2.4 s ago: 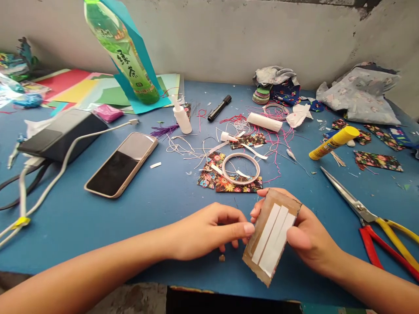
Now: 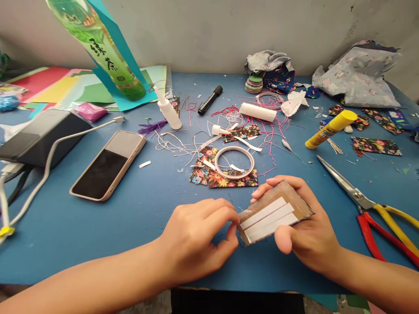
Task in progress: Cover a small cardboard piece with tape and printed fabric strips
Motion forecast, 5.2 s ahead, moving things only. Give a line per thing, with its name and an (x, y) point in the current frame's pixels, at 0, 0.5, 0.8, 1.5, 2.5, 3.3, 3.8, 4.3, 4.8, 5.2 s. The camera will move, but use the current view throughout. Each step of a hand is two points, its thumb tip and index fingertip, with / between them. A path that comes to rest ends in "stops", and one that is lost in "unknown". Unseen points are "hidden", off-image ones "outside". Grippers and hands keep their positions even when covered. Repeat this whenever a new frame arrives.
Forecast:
small taped cardboard piece: (274, 214) (275, 215) (277, 211) (276, 210) (274, 217) (276, 217) (278, 217) (289, 211) (289, 217) (274, 225)
white tape backing strip: (263, 213) (264, 214) (265, 209) (266, 207) (265, 214) (267, 212) (269, 212) (283, 208) (279, 216) (269, 220)
white tape backing strip: (268, 220) (270, 221) (271, 215) (272, 212) (272, 217) (273, 216) (276, 216) (291, 210) (287, 221) (274, 227)
left hand: (230, 223)/(237, 228) (231, 224)/(238, 230) (232, 221)/(239, 229) (237, 231)/(244, 234) (242, 241)/(244, 237) (234, 246)/(245, 240) (234, 254)/(248, 249) (230, 253)/(263, 248) (244, 231)/(256, 223) (257, 244)/(257, 241)
right hand: (282, 245)/(272, 185) (279, 250)/(273, 188) (285, 241)/(276, 183) (293, 220)/(274, 177) (292, 217)/(269, 179) (294, 211)/(270, 178) (302, 205)/(272, 177) (320, 194)/(288, 168) (312, 231)/(293, 180) (291, 249)/(277, 189)

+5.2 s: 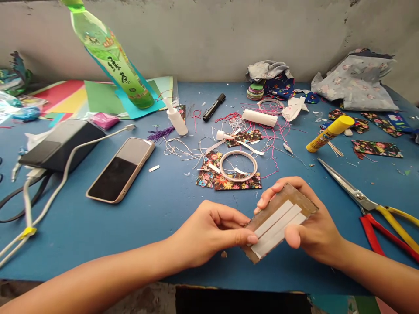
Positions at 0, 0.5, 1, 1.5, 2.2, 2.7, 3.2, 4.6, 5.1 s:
small taped cardboard piece: (278, 223) (278, 220) (261, 222) (248, 236) (246, 235) (246, 234) (247, 238) (254, 237) (248, 235)
white tape backing strip: (272, 219) (272, 217) (257, 223) (247, 237) (242, 237) (241, 235) (241, 240) (245, 244) (240, 240)
white tape backing strip: (278, 225) (279, 221) (263, 225) (253, 235) (246, 240) (245, 238) (247, 242) (249, 249) (244, 245)
left hand: (262, 242)/(261, 240) (262, 275)/(266, 233) (259, 227)/(247, 234) (237, 207)/(271, 205) (253, 208)/(270, 239) (252, 204)/(271, 238) (257, 206)/(282, 206) (248, 228)/(271, 195) (245, 214)/(261, 189)
right hand: (293, 242)/(279, 190) (299, 224)/(282, 182) (270, 209)/(261, 191) (253, 221)/(257, 198) (255, 219)/(249, 204) (254, 213)/(247, 202) (261, 224)/(252, 206) (273, 240)/(263, 241) (270, 228)/(256, 231)

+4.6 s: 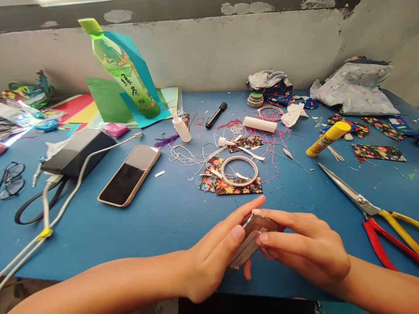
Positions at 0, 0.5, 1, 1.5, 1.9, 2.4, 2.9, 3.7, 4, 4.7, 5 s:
small taped cardboard piece: (252, 239) (247, 237) (250, 228) (252, 224) (251, 234) (251, 242) (248, 245) stops
white tape backing strip: (244, 246) (240, 243) (247, 230) (240, 223) (241, 226) (244, 231) (246, 236) stops
white tape backing strip: (247, 250) (243, 247) (250, 234) (246, 229) hidden hidden hidden hidden hidden hidden hidden
left hand: (246, 230)/(268, 199) (244, 217)/(260, 194) (251, 221)/(265, 204) (241, 219)/(246, 218) (243, 224)/(248, 224) (249, 236)/(239, 238) (247, 242)/(238, 245) (249, 245)/(239, 243) (249, 242)/(240, 237) (247, 241)/(240, 237) (247, 243)/(239, 242)
right hand: (270, 242)/(260, 243) (268, 231)/(254, 234) (256, 220)/(246, 201) (256, 247)/(251, 201) (255, 260)/(250, 211) (254, 265)/(251, 224) (251, 267)/(246, 227) (252, 266)/(246, 227) (254, 268)/(248, 229) (252, 268)/(247, 228) (251, 262)/(244, 226)

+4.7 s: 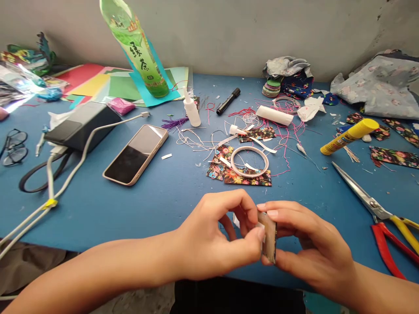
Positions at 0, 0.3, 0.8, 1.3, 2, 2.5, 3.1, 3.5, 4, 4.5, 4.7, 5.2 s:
small taped cardboard piece: (266, 236) (267, 237) (267, 234) (277, 196) (273, 236) (260, 233) (263, 229) stops
white tape backing strip: (260, 226) (261, 226) (262, 225) (241, 181) (211, 136) stops
white tape backing strip: hidden hidden hidden (273, 199) (273, 236) (250, 247) (264, 237) (266, 233) (265, 235) (265, 238) (265, 235) (264, 231)
left hand: (262, 232)/(254, 228) (261, 234)/(254, 232) (263, 232)/(257, 229) (229, 172)/(223, 177) (259, 204)/(256, 206) (264, 230)/(261, 231) (259, 229)/(265, 237) (259, 228)/(263, 233) (262, 228)/(262, 237) (262, 229)/(263, 235) (264, 228)/(263, 233) (260, 224)/(261, 232)
right hand: (264, 258)/(270, 219) (263, 253)/(267, 216) (264, 253)/(271, 212) (304, 194)/(302, 174) (286, 210)/(267, 187) (267, 249)/(261, 202) (265, 247)/(263, 200) (264, 241)/(261, 196) (264, 245)/(263, 199) (264, 244)/(263, 200) stops

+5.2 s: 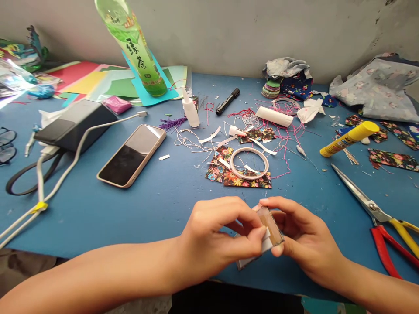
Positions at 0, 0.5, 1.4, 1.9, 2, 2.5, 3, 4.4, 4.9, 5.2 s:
small taped cardboard piece: (265, 234) (266, 234) (268, 246) (266, 236) (265, 234) (263, 230) (283, 216) (269, 197) stops
white tape backing strip: (266, 237) (267, 240) (250, 246) (260, 227) (260, 226) (257, 224) (190, 132) (187, 136) stops
left hand: (262, 229)/(263, 239) (265, 232)/(262, 240) (263, 242)/(275, 250) (261, 249)/(270, 250) (261, 251)/(266, 251) (257, 238)/(264, 249) (183, 133)/(191, 133) (250, 206)/(249, 210) (243, 205)/(246, 214) (247, 202)/(252, 213)
right hand: (266, 248)/(265, 204) (267, 247)/(264, 203) (270, 272)/(274, 218) (277, 253)/(281, 228) (277, 252)/(280, 230) (272, 251)/(278, 227) (315, 225)/(320, 192) (298, 192)/(301, 173) (299, 193)/(301, 173) (298, 188)/(299, 169)

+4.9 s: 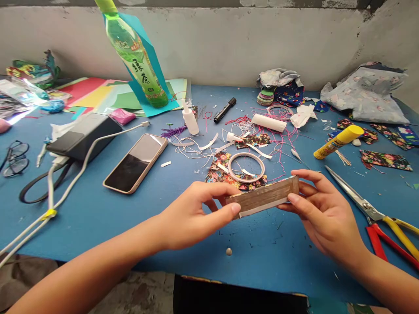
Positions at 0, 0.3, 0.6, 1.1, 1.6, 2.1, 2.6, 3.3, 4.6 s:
small taped cardboard piece: (264, 197) (263, 195) (262, 202) (244, 228) (254, 219) (255, 220) (257, 223) (257, 224) (256, 226)
left hand: (239, 205)/(241, 213) (242, 203)/(248, 213) (243, 191)/(256, 205) (243, 192)/(267, 238) (249, 214)/(253, 247) (254, 223)/(251, 248) (258, 231)/(253, 251) (259, 232)/(252, 251) (259, 239)/(252, 256)
right hand: (290, 192)/(291, 174) (289, 188)/(289, 170) (285, 189)/(283, 170) (273, 207)/(274, 207) (257, 222)/(254, 242) (257, 220)/(258, 239) (257, 222)/(262, 242) (258, 223)/(261, 241) (258, 226)/(265, 244)

